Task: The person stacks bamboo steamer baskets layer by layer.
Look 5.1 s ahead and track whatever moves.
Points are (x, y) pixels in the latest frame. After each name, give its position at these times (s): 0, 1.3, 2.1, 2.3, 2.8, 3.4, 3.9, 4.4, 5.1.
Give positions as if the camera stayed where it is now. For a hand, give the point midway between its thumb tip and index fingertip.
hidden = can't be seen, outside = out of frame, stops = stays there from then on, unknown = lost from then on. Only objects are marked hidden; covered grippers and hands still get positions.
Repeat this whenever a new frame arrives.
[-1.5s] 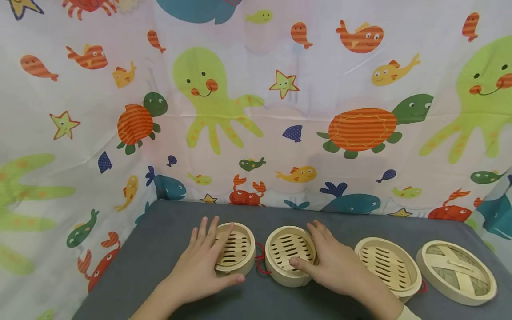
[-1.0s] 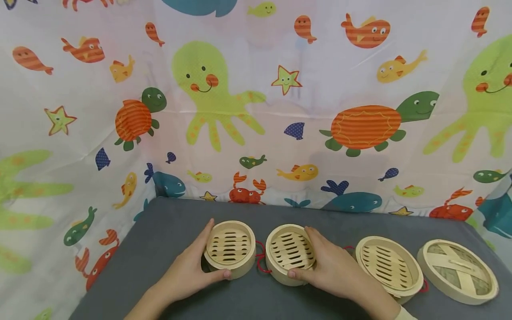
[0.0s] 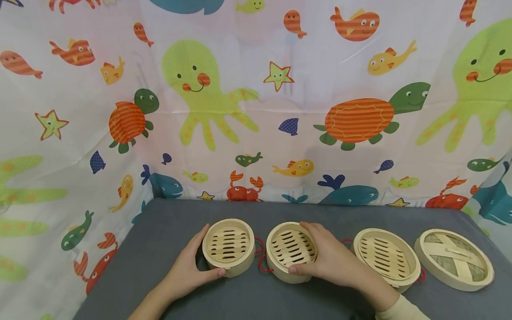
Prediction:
bamboo steamer basket with red handles: (229, 247) (229, 248) (230, 247) (231, 247) (234, 250) (242, 257) (247, 261) stops
bamboo steamer basket with red handles: (291, 252) (295, 259) (301, 258) (301, 256) (306, 247) (305, 239) (305, 237) (300, 237) (297, 231)
left hand: (220, 243) (220, 244) (220, 244) (220, 244) (224, 247) (231, 253) stops
right hand: (295, 241) (299, 251) (305, 247) (306, 245) (311, 237) (312, 229) (313, 227) (308, 226) (305, 221)

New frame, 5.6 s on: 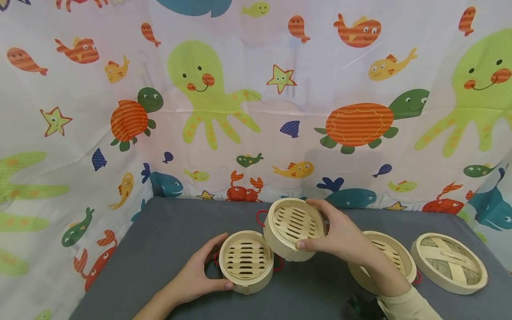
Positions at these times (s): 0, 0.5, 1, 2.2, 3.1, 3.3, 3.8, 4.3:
bamboo steamer basket with red handles: (246, 261) (247, 262) (247, 262) (246, 264) (246, 267) (245, 271) (244, 275) (244, 280)
bamboo steamer basket with red handles: (294, 228) (288, 227) (281, 225) (265, 227) (256, 236) (255, 237) (249, 241) (246, 244)
left hand: (232, 254) (233, 253) (232, 253) (230, 250) (224, 247) stops
right hand: (302, 219) (296, 218) (288, 216) (271, 217) (262, 226) (261, 227) (256, 231) (253, 233)

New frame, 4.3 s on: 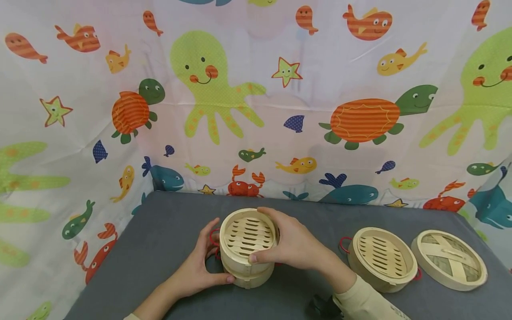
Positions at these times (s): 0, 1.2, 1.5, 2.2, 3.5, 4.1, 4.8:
right hand: (256, 228) (253, 232) (253, 232) (257, 232) (275, 229) (292, 228) (303, 230)

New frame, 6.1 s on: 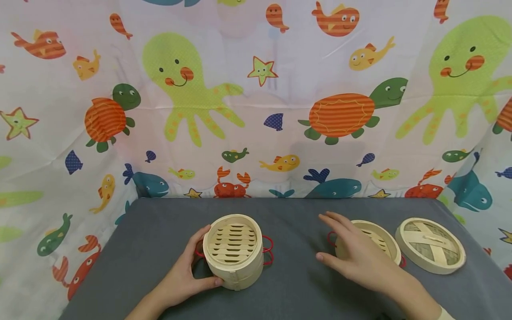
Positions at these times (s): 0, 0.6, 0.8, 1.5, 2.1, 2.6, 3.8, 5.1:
bamboo steamer basket with red handles: (371, 248) (371, 248) (371, 248) (371, 248) (371, 248) (367, 251) (360, 252) (355, 251)
right hand: (317, 233) (334, 235) (338, 234) (359, 239) (369, 237) (372, 240) (362, 242) (357, 242)

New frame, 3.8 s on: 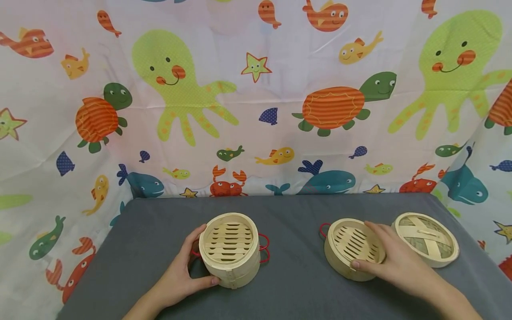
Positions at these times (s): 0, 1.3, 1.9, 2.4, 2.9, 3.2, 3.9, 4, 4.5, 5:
bamboo steamer basket with red handles: (354, 248) (350, 247) (343, 238) (339, 234) (330, 231) (324, 229) (309, 225) (308, 224) (298, 221) (282, 220)
right hand: (357, 238) (352, 238) (349, 230) (343, 225) (334, 221) (329, 220) (315, 215) (314, 214) (305, 211) (291, 210)

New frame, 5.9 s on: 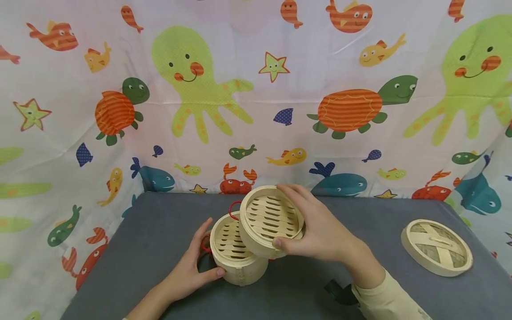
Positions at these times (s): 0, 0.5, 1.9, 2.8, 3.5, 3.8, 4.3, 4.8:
bamboo steamer basket with red handles: (271, 220) (262, 221) (245, 223) (240, 225) (238, 226) stops
right hand: (275, 211) (266, 211) (251, 212) (245, 213) (242, 215) (241, 216) stops

